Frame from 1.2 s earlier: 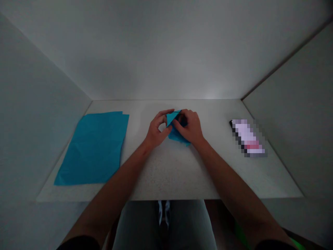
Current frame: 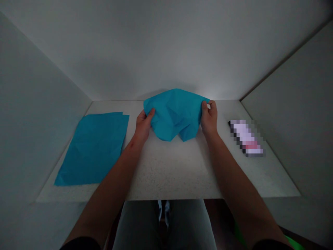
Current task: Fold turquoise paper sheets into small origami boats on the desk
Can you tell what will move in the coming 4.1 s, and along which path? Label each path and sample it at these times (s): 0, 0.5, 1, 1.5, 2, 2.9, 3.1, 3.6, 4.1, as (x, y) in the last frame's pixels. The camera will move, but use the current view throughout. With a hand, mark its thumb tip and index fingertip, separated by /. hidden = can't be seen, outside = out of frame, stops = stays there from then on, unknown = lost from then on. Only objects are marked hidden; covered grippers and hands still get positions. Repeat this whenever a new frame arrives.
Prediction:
turquoise paper sheet: (176, 114) (182, 114) (167, 110) (168, 108) (143, 121) (97, 146) (99, 145) (99, 148) (96, 146)
left hand: (154, 108)/(154, 108) (163, 113)/(162, 115) (148, 108)/(148, 112) (140, 106)/(140, 109) unknown
right hand: (203, 101)/(203, 106) (206, 100)/(200, 103) (190, 105)/(179, 110) (198, 103)/(192, 104) (190, 107)/(189, 110) (187, 109)/(186, 112) stops

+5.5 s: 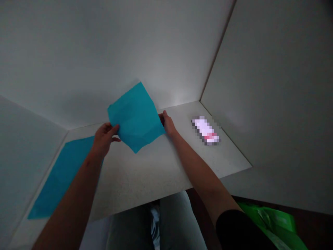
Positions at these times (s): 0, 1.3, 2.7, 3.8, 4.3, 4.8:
turquoise paper sheet: (136, 118) (144, 134) (150, 140) (150, 142) stops
left hand: (119, 125)/(113, 126) (126, 131)/(126, 129) (146, 143)/(137, 129) (144, 142)/(147, 136) (146, 156)/(148, 139) (143, 146)/(140, 138)

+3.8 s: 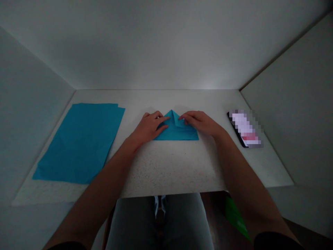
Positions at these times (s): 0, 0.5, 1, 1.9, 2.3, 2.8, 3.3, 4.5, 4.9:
turquoise paper sheet: (173, 127) (173, 127) (173, 127) (178, 113) (174, 123) (173, 123) (173, 124) (177, 109) (179, 110)
left hand: (167, 126)/(170, 119) (167, 142)/(171, 123) (164, 129)/(161, 119) (157, 114)/(159, 115) (159, 122)/(158, 122) (158, 123)/(152, 109) (156, 119)/(153, 111) (153, 103)/(153, 107) (157, 111)/(154, 114)
right hand: (183, 115)/(180, 119) (179, 136)/(175, 125) (183, 125)/(183, 120) (194, 109)/(193, 108) (194, 120)/(187, 121) (189, 124)/(190, 113) (188, 124)/(189, 113) (196, 104)/(200, 103) (197, 103)/(198, 104)

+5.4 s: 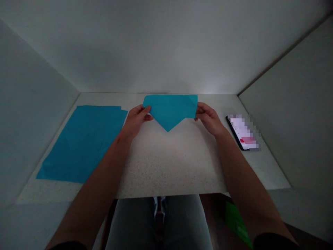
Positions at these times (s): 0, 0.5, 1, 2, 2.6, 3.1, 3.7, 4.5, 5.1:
turquoise paper sheet: (170, 110) (169, 110) (170, 109) (178, 112) (174, 104) (174, 102) (174, 106) (174, 113) (171, 125)
left hand: (152, 105)/(148, 110) (152, 105)/(148, 111) (154, 107)/(152, 111) (157, 112)/(156, 108) (159, 112)/(154, 111) (156, 109)/(154, 108) (158, 113)/(153, 112) (159, 117)/(155, 114) (165, 122)/(162, 106)
right hand: (195, 115)/(192, 107) (193, 118)/(190, 107) (191, 113)/(192, 110) (192, 111)/(195, 107) (195, 107)/(196, 106) (191, 111)/(194, 107) (192, 111)/(195, 108) (189, 112)/(191, 110) (181, 122)/(176, 119)

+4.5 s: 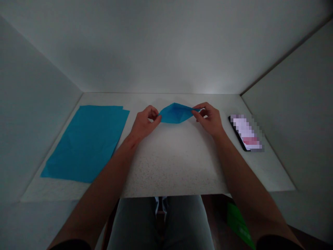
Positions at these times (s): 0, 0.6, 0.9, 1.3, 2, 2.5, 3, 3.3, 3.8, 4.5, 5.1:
turquoise paper sheet: (176, 113) (173, 125) (175, 124) (175, 124) (175, 124) (177, 114) (175, 113) (175, 116) (177, 123) (174, 122) (173, 114)
left hand: (161, 117)/(157, 114) (168, 122)/(164, 106) (166, 129)/(168, 120) (164, 126)/(165, 125) (163, 125)/(164, 118) (166, 120)/(161, 118) (166, 118)/(166, 109) (166, 118)/(165, 117) (174, 131)/(168, 129) (175, 132)/(176, 115) (168, 118)/(170, 113)
right hand: (191, 112)/(194, 110) (183, 122)/(178, 119) (181, 128)/(175, 120) (181, 125)/(179, 124) (184, 121)/(185, 119) (186, 117)/(190, 113) (186, 118)/(185, 108) (187, 115)/(187, 113) (179, 125)/(181, 112) (174, 130)/(177, 109) (182, 116)/(180, 114)

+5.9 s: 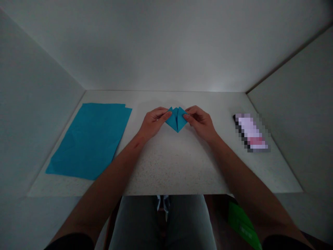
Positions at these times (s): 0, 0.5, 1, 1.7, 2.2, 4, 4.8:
turquoise paper sheet: (177, 119) (178, 106) (178, 114) (182, 112) (172, 115) (217, 108) (217, 108)
turquoise paper sheet: (91, 140) (91, 140) (91, 140) (91, 140) (91, 140) (91, 140) (88, 112)
left hand: (172, 113)/(172, 115) (160, 105)/(157, 104) (172, 112)/(164, 120) (157, 101)/(161, 111) (148, 97)/(154, 109) (169, 116)/(168, 118) (169, 119)/(170, 120)
right hand: (184, 116)/(187, 117) (195, 106)/(200, 110) (191, 108)/(193, 122) (203, 104)/(203, 102) (192, 125)/(190, 121) (117, 116)/(127, 108) (106, 77)/(111, 74)

